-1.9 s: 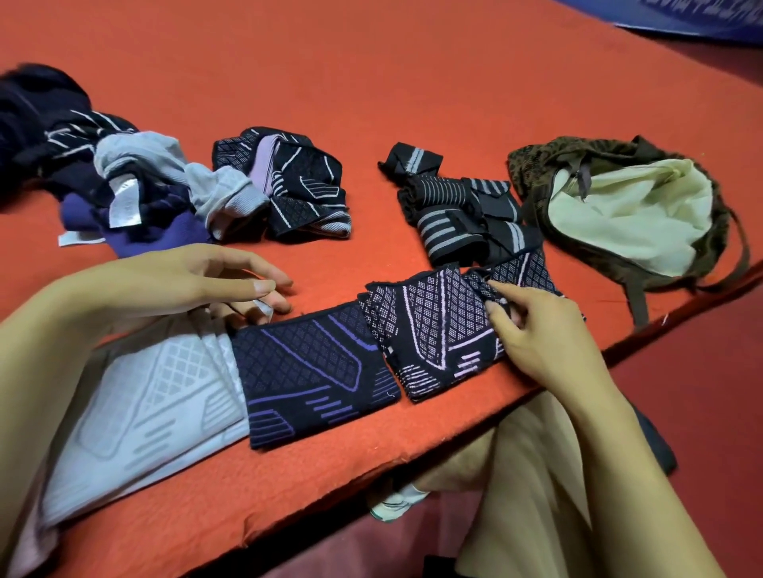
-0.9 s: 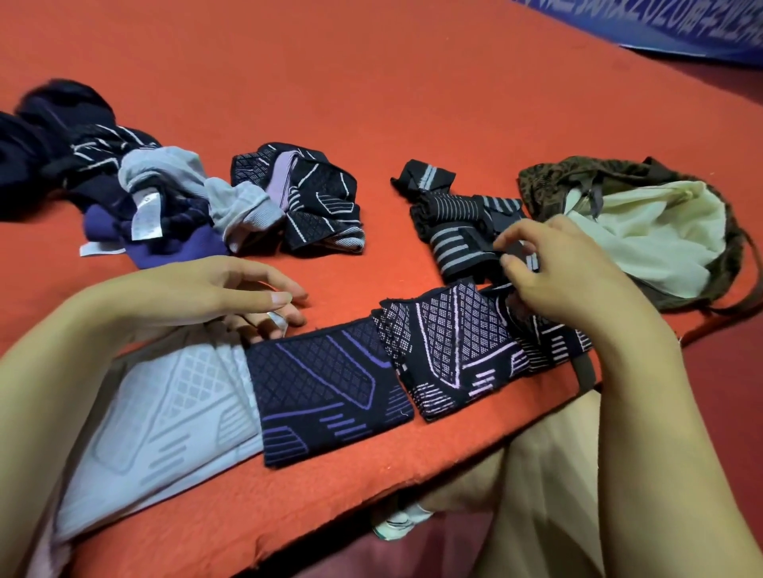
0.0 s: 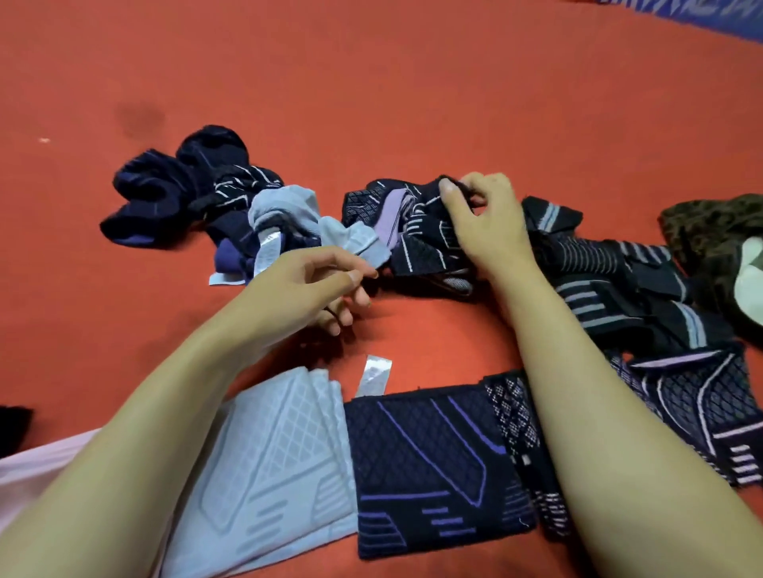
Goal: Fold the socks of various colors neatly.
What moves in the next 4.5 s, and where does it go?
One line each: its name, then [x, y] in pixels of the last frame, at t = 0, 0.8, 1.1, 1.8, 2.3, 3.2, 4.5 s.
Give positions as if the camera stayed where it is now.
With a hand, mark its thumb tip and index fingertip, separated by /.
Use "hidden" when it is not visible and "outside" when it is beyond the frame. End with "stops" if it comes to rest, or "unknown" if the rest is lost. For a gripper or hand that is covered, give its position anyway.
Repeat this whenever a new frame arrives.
black sock with white line pattern: [432, 232] [408, 209] [407, 211] [415, 221] [383, 218] [393, 260] [373, 275]
left hand: [355, 276]/[370, 278] [328, 230]/[342, 227] [317, 222]/[328, 219] [376, 277]/[348, 290] [256, 184]/[299, 176] [321, 239]/[349, 241] [327, 269]/[347, 272]
right hand: [441, 188]/[444, 206] [499, 136]/[478, 160] [505, 135]/[483, 155] [493, 142]/[475, 187] [493, 127]/[479, 182] [465, 155]/[466, 161] [405, 241]/[399, 240]

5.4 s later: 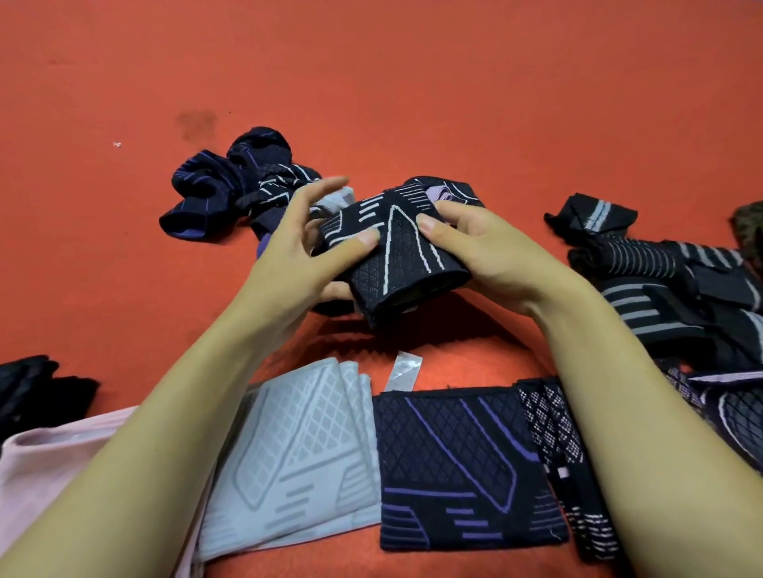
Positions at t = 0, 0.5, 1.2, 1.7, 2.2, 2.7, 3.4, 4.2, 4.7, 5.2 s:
black sock with white line pattern: [393, 250] [380, 228] [391, 248] [354, 197] [63, 275] outside outside outside outside [9, 390]
left hand: [374, 232]/[357, 196] [377, 239]/[358, 207] [379, 221]/[394, 239] [311, 137]/[330, 190] outside outside outside outside outside outside
right hand: [420, 220]/[403, 229] [405, 236]/[398, 233] [418, 193]/[420, 225] [367, 150]/[373, 158] [5, 221]/[33, 257] outside outside outside outside outside

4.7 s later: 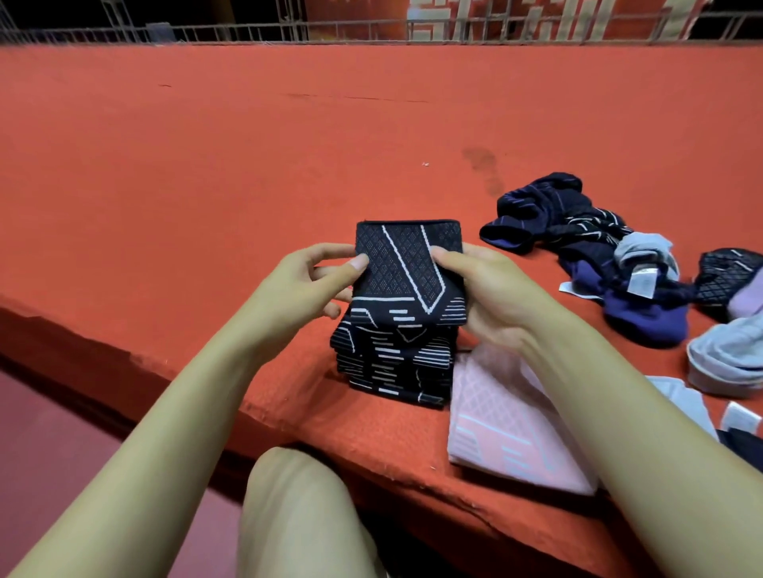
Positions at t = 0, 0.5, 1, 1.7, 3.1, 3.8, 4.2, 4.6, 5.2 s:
black sock with white line pattern: [408, 272] [396, 310] [399, 308] [367, 312] stops
navy sock with purple line pattern: [649, 313] [649, 313] [649, 313] [649, 313] [719, 293] [749, 288] outside [723, 258] [703, 249]
left hand: [361, 260]/[362, 255] [365, 298]/[362, 289] [377, 300]/[364, 270] [578, 288]/[580, 293] [707, 287]/[690, 273] [729, 304]/[717, 281] [747, 246]/[718, 240] [645, 192]/[661, 219] [644, 195]/[656, 210]
right hand: [427, 254]/[409, 250] [428, 296]/[443, 323] [441, 280]/[463, 308] [653, 279]/[650, 283] [729, 287]/[744, 279] outside outside outside [755, 288]/outside

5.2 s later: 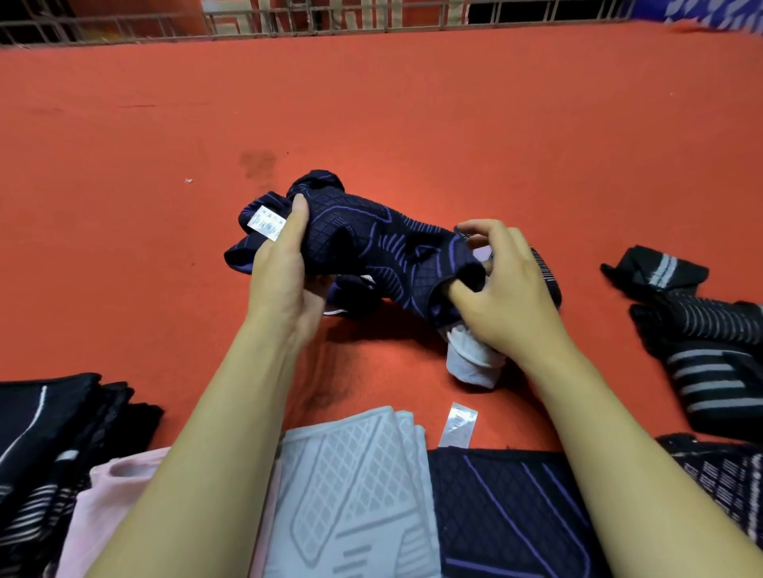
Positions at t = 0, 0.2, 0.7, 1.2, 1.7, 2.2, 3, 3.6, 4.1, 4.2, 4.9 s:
navy sock with purple line pattern: [384, 250] [371, 254] [402, 260] [403, 263] [402, 254] [406, 253] [446, 267] [431, 299] [401, 289] [398, 287] [430, 262]
left hand: [315, 199]/[329, 215] [310, 200]/[327, 210] [291, 199]/[302, 227] [331, 220]/[320, 214] [314, 203]/[285, 193] [310, 189]/[292, 192] [398, 282]/[415, 282] [408, 266]/[426, 273] [390, 233]/[390, 235] [387, 232]/[391, 237] [384, 237]/[382, 220]
right hand: [449, 276]/[456, 232] [437, 276]/[429, 250] [494, 248]/[484, 234] [477, 228]/[510, 226] [460, 240]/[459, 262] [506, 197]/[487, 221] [515, 214]/[504, 200] [484, 227]/[457, 226] [437, 267]/[437, 224] [423, 278]/[425, 237] [458, 238]/[445, 251]

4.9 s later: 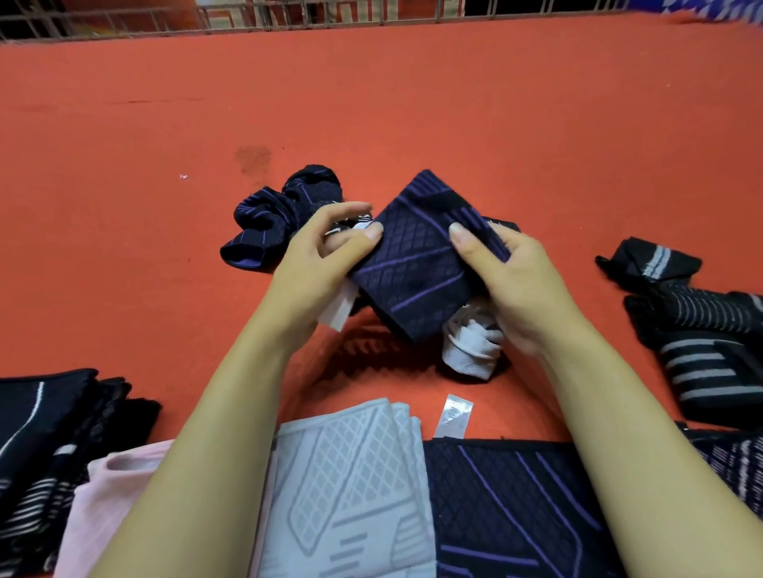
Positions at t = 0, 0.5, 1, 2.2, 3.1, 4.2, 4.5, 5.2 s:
navy sock with purple line pattern: [423, 256] [418, 279] [412, 290] [426, 265] [510, 526] [492, 558] [473, 510] [473, 510]
navy sock with purple line pattern: hidden hidden hidden hidden hidden [337, 288] [343, 276] [349, 246]
left hand: [378, 231]/[376, 215] [385, 228]/[388, 251] [389, 228]/[380, 260] [375, 228]/[378, 233] [391, 259]/[411, 259] [321, 253]/[325, 246] [358, 291]/[325, 258] [324, 257]/[339, 224]
right hand: [451, 232]/[439, 245] [456, 238]/[438, 236] [435, 257]/[418, 261] [448, 245]/[436, 248] outside/[464, 495] [429, 428]/[458, 453] [396, 375]/[422, 385] [350, 232]/[349, 236]

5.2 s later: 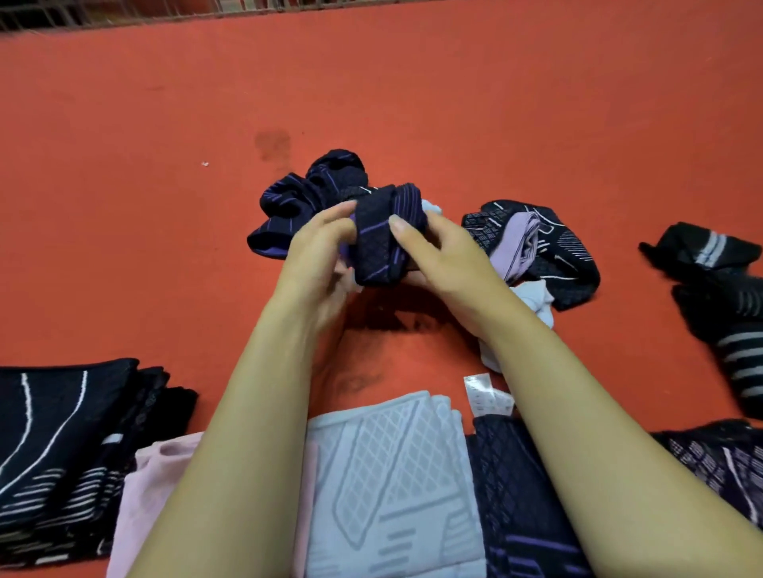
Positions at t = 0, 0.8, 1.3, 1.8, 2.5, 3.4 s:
navy sock with purple line pattern: [386, 232] [389, 223] [394, 205] [395, 222] [399, 244] [367, 229]
left hand: [357, 244]/[372, 209] [362, 217]/[385, 208] unknown
right hand: [387, 217]/[383, 222] [418, 221]/[400, 231] [407, 252]/[395, 237] [458, 172]/[452, 192] [496, 176]/[481, 211] [418, 232]/[409, 254]

